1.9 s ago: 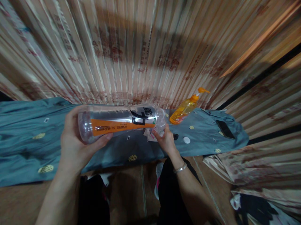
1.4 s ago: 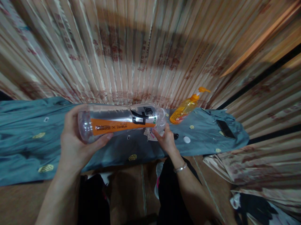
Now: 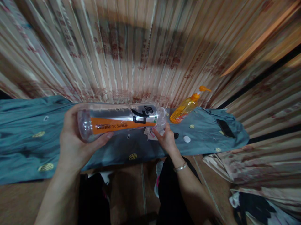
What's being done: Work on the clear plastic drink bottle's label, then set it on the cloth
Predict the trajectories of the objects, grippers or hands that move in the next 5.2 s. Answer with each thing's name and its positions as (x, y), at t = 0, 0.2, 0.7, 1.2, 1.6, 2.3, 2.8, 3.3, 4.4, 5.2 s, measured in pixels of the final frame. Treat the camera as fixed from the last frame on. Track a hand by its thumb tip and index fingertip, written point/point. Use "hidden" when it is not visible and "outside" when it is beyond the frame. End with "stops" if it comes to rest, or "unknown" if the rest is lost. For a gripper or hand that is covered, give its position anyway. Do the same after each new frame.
left hand: (113, 132)/(87, 104) (113, 133)/(88, 104) (113, 133)/(88, 103) (113, 133)/(88, 104) (114, 132)/(87, 104) (113, 133)/(78, 99) (114, 133)/(79, 100) (114, 133)/(81, 102) (113, 132)/(83, 103) (112, 132)/(85, 105)

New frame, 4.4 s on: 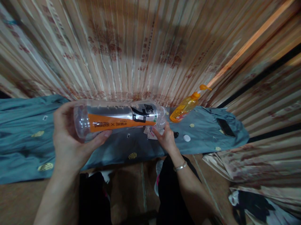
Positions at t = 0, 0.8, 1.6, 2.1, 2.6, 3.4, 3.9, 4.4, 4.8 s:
left hand: (113, 132)/(82, 103) (112, 131)/(83, 104) (112, 132)/(83, 103) (112, 133)/(81, 103) (111, 133)/(80, 102) (111, 133)/(78, 100) stops

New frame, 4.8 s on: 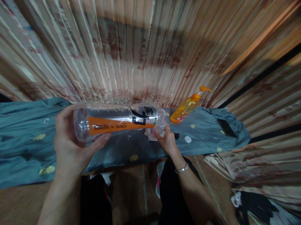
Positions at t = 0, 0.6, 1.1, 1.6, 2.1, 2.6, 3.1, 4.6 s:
left hand: (112, 134)/(80, 104) (113, 135)/(82, 105) (113, 135)/(82, 105) (112, 135)/(80, 104) (113, 134)/(81, 102) (111, 135)/(79, 102) (112, 135)/(75, 106) (109, 137)/(78, 113)

